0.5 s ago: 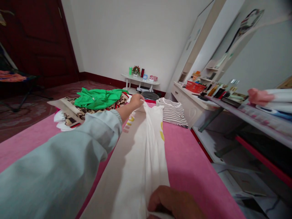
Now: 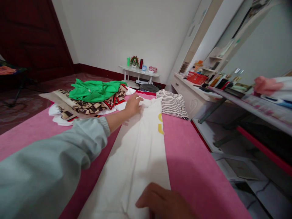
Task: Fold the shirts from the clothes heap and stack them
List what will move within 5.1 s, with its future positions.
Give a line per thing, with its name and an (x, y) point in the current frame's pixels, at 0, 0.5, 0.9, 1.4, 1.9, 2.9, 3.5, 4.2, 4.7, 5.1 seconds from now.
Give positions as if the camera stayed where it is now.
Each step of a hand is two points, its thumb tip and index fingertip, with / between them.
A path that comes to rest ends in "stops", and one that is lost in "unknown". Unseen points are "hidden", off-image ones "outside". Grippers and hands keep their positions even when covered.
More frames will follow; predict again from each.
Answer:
white T-shirt with yellow and pink letters: (142, 140) (144, 129) (148, 128) (150, 123) (148, 121) (144, 124) stops
left hand: (141, 107)/(144, 101) (153, 159)/(156, 138) (150, 130)/(149, 120) (150, 129)/(148, 119) unknown

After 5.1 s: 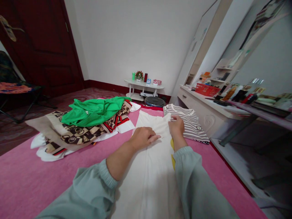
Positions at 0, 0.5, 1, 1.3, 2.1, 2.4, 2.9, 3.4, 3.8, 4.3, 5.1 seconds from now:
white T-shirt with yellow and pink letters: (151, 153) (154, 151) (154, 151) (156, 152) (155, 153) (154, 153) (155, 153) (156, 153) (156, 156) (151, 177) (148, 214)
left hand: (159, 137)/(153, 140) (151, 129)/(149, 127) (146, 132)/(150, 128) (149, 131)/(151, 130) (153, 130)/(151, 133) (151, 130)/(150, 132) (149, 133)/(151, 133) (149, 133)/(150, 134) (150, 135)/(150, 133) (143, 165)/(146, 150) outside
right hand: (171, 122)/(172, 117) (161, 116)/(160, 113) (156, 115)/(155, 116) (164, 118)/(162, 116) (157, 120)/(153, 117) (155, 120)/(150, 114) (153, 123)/(153, 118) (162, 123)/(166, 119) (162, 125)/(165, 119) outside/(182, 199) outside

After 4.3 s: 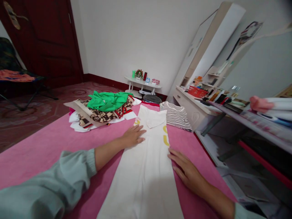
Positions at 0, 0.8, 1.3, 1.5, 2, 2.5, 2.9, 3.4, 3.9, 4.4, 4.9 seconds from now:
white T-shirt with yellow and pink letters: (149, 147) (149, 152) (151, 154) (154, 135) (150, 134) (150, 132) stops
left hand: (144, 140)/(146, 131) (120, 189)/(128, 195) (129, 173)/(128, 179) (140, 114)/(139, 116) (139, 118)/(140, 115) (140, 117)/(143, 112) (139, 116)/(141, 112) (150, 122)/(147, 116) (148, 128)/(148, 124) (147, 135)/(142, 126) (147, 135)/(145, 127)
right hand: (175, 167)/(168, 156) (177, 205)/(170, 187) (183, 181)/(173, 180) (171, 118)/(167, 119) (164, 124)/(160, 122) (166, 126)/(163, 121) (164, 122)/(164, 116) (154, 123)/(157, 118) (152, 126)/(151, 123) (151, 131)/(159, 127) (161, 126)/(163, 123)

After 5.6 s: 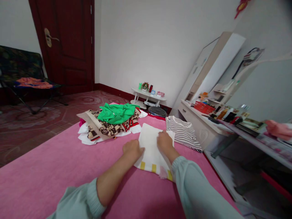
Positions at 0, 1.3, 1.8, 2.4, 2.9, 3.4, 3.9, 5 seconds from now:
white T-shirt with yellow and pink letters: (154, 149) (156, 154) (159, 156) (159, 156) (157, 155) (157, 155) (157, 156) (165, 155)
left hand: (142, 147)/(137, 143) (172, 180)/(177, 180) (171, 178)/(173, 180) (160, 167)/(164, 158) (165, 175)/(172, 170) (161, 172)/(166, 165) (142, 151)/(135, 157) unknown

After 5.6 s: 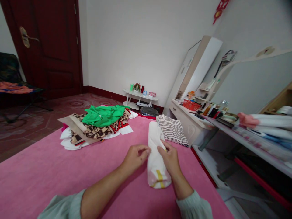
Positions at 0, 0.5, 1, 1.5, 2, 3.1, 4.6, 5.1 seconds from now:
white T-shirt with yellow and pink letters: (157, 153) (180, 118) (170, 126) (173, 128) (172, 128) (169, 128) (168, 128) (170, 129)
left hand: (148, 151)/(151, 152) (140, 148)/(141, 141) stops
right hand: (158, 146)/(158, 139) (182, 113)/(181, 108) (170, 125)/(172, 125) (179, 131)/(179, 127) (178, 128)/(179, 126) (179, 129)/(177, 125) (173, 125)/(169, 119) (180, 125)/(183, 125)

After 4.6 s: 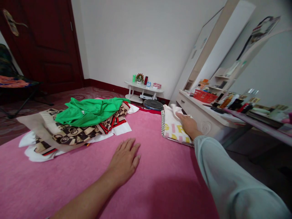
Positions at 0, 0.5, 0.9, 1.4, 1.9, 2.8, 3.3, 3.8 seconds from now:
left hand: (139, 155)/(140, 144) (139, 155)/(140, 144) (139, 155)/(140, 144) (139, 155)/(140, 144) (140, 157)/(140, 145) (138, 175)/(137, 157) (73, 119)/(72, 109) (72, 100)/(78, 97)
right hand: (184, 122)/(178, 114) (193, 121)/(197, 121) (189, 129)/(191, 130) (177, 132)/(179, 126) (161, 146)/(167, 138) (158, 160)/(157, 153) stops

